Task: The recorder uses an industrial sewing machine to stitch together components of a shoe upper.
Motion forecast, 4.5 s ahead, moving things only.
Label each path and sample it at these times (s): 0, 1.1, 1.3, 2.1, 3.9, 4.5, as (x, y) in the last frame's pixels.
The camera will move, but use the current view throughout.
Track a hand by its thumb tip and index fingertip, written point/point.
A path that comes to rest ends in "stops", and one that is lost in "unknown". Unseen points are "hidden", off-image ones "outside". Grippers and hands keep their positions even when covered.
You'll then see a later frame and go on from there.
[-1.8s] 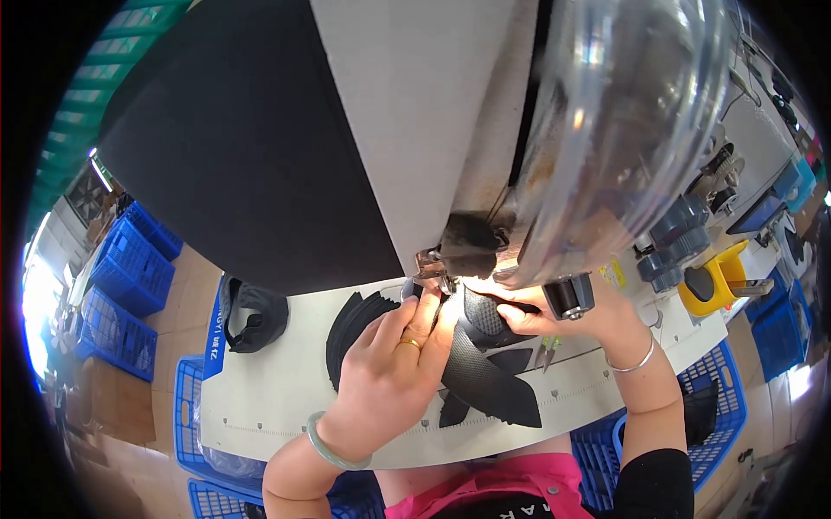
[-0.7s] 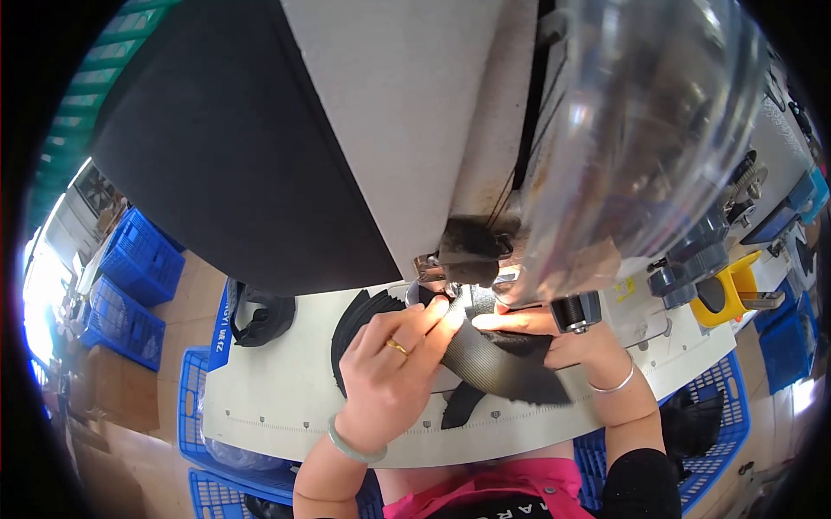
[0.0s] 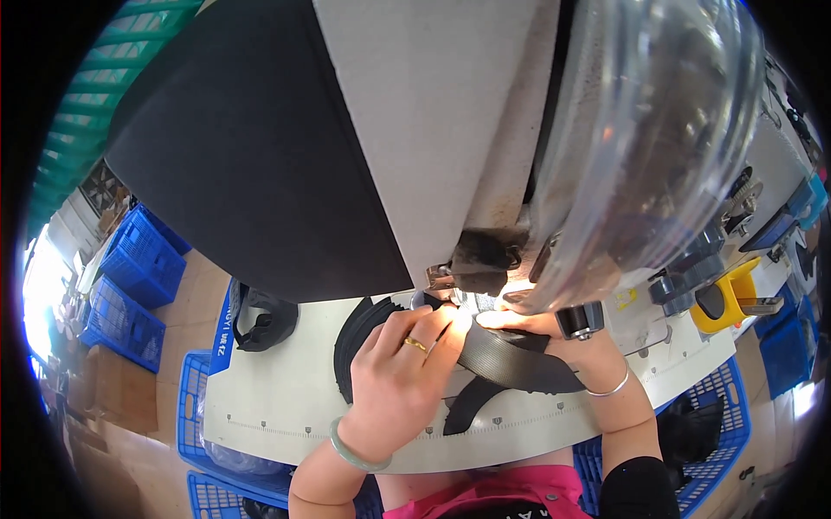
black shoe upper: (522, 339) (517, 345) (516, 346) (492, 341) (501, 325) (503, 328)
curved black fabric strip: (510, 363) (501, 366) (501, 364) (451, 303) (491, 349) (488, 352)
left hand: (437, 353)/(459, 321) (433, 353)/(457, 326) (434, 352)/(458, 325) (437, 329)/(438, 309) (444, 348)/(454, 324) (438, 353)/(455, 326)
right hand: (516, 340)/(493, 326) (526, 350)/(486, 330) (512, 352)/(486, 331) (514, 346)/(484, 336) (499, 369)/(476, 343) (493, 355)/(480, 341)

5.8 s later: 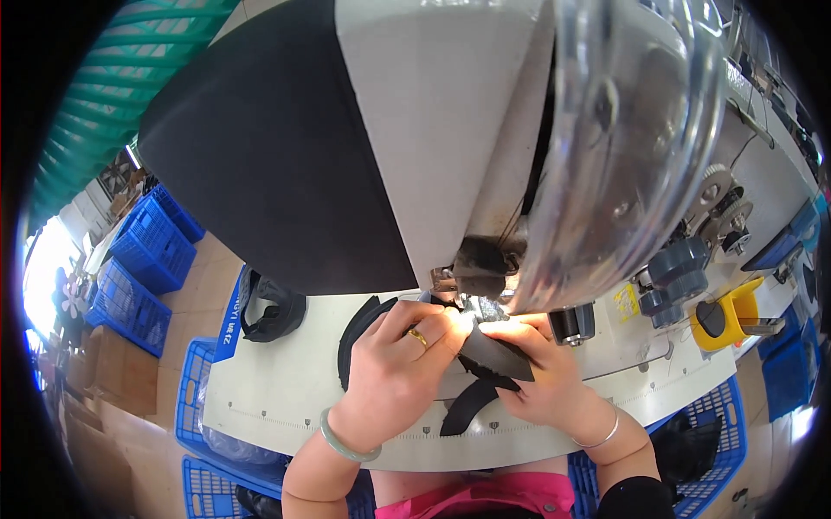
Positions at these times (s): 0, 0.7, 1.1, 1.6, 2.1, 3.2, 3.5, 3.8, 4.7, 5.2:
black shoe upper: (500, 318) (488, 343) (496, 324) (496, 317) (488, 342) (504, 332) (505, 332) (486, 340) (496, 314) (496, 311)
curved black fabric strip: (491, 353) (478, 306) (485, 360) (490, 358) (460, 297) (486, 353) (483, 350) (465, 308) (480, 355) (481, 348)
left hand: (442, 356)/(458, 327) (452, 321)/(455, 308) (439, 364)/(459, 337) (443, 361)/(459, 333) (447, 321)/(448, 310) (440, 356)/(460, 330) (442, 349)/(461, 325) (453, 320)/(452, 306) (441, 356)/(460, 334) (445, 349)/(461, 327)
right hand: (501, 369)/(482, 348) (470, 365)/(466, 341) (486, 380)/(480, 359) (494, 373)/(482, 353) (473, 361)/(467, 336) (487, 371)/(483, 351) (485, 376)/(484, 355) (468, 361)/(468, 335) (489, 375)/(486, 363) (491, 367)/(490, 358)

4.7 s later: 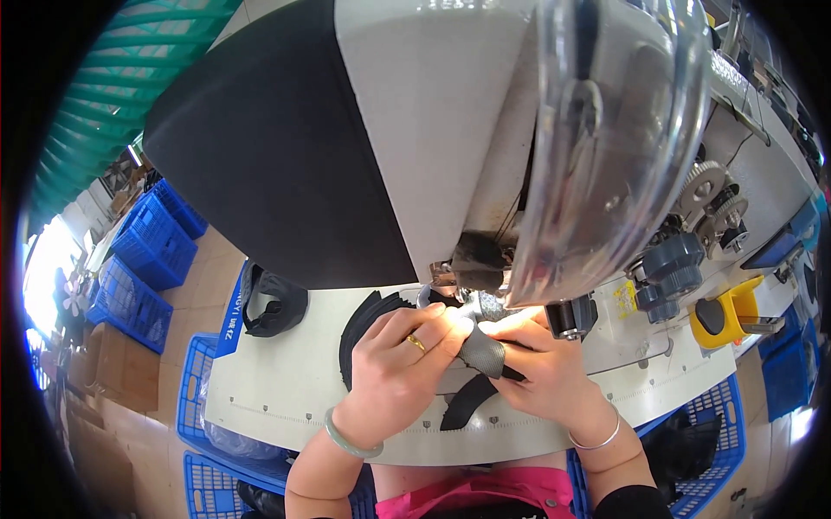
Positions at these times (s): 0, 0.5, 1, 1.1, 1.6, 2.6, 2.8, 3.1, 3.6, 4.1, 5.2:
curved black fabric strip: (480, 349) (481, 342) (461, 299) (475, 311) (476, 341) (472, 338) (474, 337) (476, 334) (461, 297) (473, 330) (472, 329)
left hand: (442, 351)/(461, 328) (445, 343)/(461, 321) (444, 321)/(449, 305) (444, 324)/(452, 308) (437, 344)/(457, 319) (435, 343)/(454, 319) (437, 345)/(455, 318) (441, 345)/(455, 317) (442, 318)/(447, 302) (442, 333)/(457, 316) (441, 342)/(457, 320)
right hand: (489, 370)/(486, 357) (492, 362)/(490, 353) (474, 359)/(472, 335) (478, 360)/(476, 341) (488, 359)/(487, 349) (486, 360)/(479, 343) (481, 364)/(484, 349) (484, 368)/(491, 350) (475, 347)/(470, 324) (480, 370)/(480, 349) (485, 361)/(481, 337)

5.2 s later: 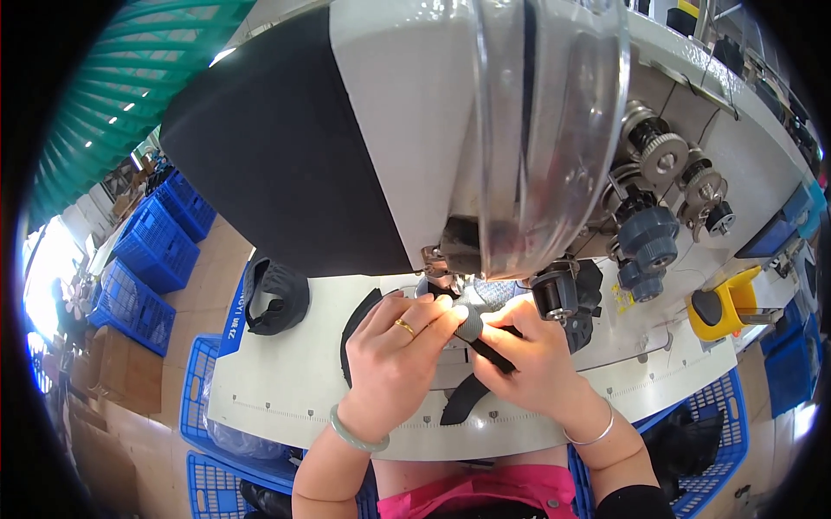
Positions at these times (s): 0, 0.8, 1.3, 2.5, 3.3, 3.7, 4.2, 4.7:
black shoe upper: (501, 295) (504, 298) (505, 301) (491, 324) (480, 330) stops
curved black fabric strip: (469, 322) (466, 315) (463, 315) (460, 307) (454, 298) (453, 293) hidden hidden
left hand: (439, 335)/(454, 313) (438, 332)/(452, 308) (438, 337)/(456, 314) (440, 325)/(449, 308) (435, 323)/(450, 306) (440, 314)/(447, 297) (442, 319)/(450, 307) (437, 308)/(446, 296)
right hand: (482, 354)/(478, 330) (487, 351)/(486, 339) (492, 349)/(489, 342) (497, 348)/(504, 327) (486, 345)/(498, 329) (485, 339)/(496, 327) (486, 339)/(501, 335) (486, 328)/(503, 335)

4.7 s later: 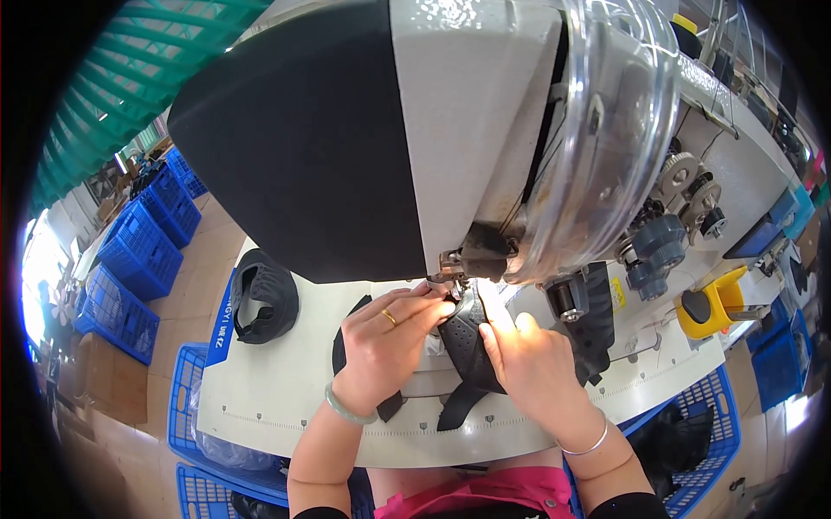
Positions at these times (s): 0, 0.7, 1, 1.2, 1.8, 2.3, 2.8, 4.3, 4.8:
black shoe upper: (473, 332) (473, 333) (475, 336) (477, 335) (483, 333) (495, 330) (492, 326) (478, 304) (477, 295)
left hand: (433, 315)/(443, 302) (436, 319)/(445, 308) (435, 318)/(445, 306) (434, 315)/(444, 305) (438, 320)/(448, 308) (442, 323)/(452, 310) (441, 322)/(445, 309) (449, 342)/(456, 311) (451, 338)/(457, 306)
right hand: (481, 334)/(498, 339) (482, 333)/(506, 349) (488, 330)/(489, 287) (488, 325)/(491, 285) (486, 311)/(499, 306) (487, 296)/(496, 286) (488, 279)/(493, 279) (507, 315)/(488, 290) (498, 310)/(486, 290)

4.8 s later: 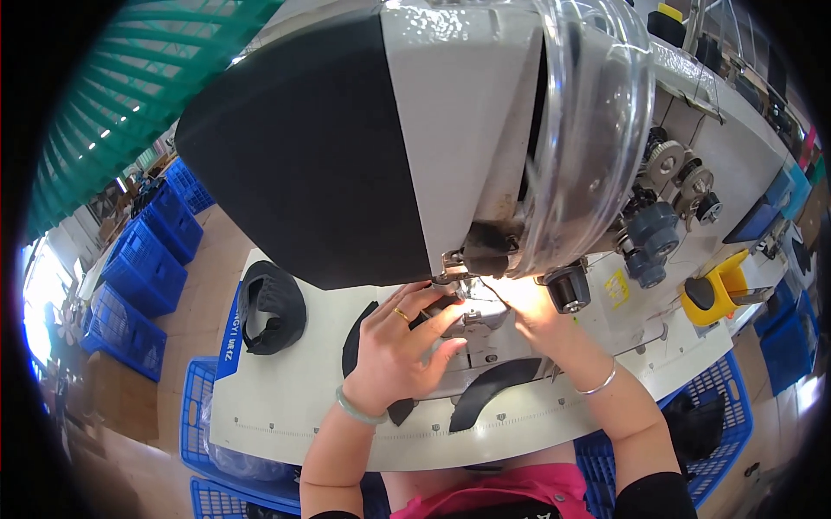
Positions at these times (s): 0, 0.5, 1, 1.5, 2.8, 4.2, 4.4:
black shoe upper: (483, 296) (489, 273) (360, 404) (441, 455) (445, 446) (270, 289) (265, 289)
curved black fabric strip: hidden hidden hidden (431, 392) (430, 383) (271, 265) (267, 263)
left hand: (459, 339)/(463, 307) (425, 242)/(425, 219) (310, 341)/(294, 332) (418, 388)/(431, 412) (404, 391)/(430, 375) (288, 324)/(271, 312) (274, 328)/(265, 317)
right hand: (505, 309)/(491, 290) (510, 293)/(502, 279) (421, 376)/(383, 330) (483, 373)/(451, 386) (459, 346)/(452, 377) (467, 432)/(469, 397) (468, 435)/(470, 401)

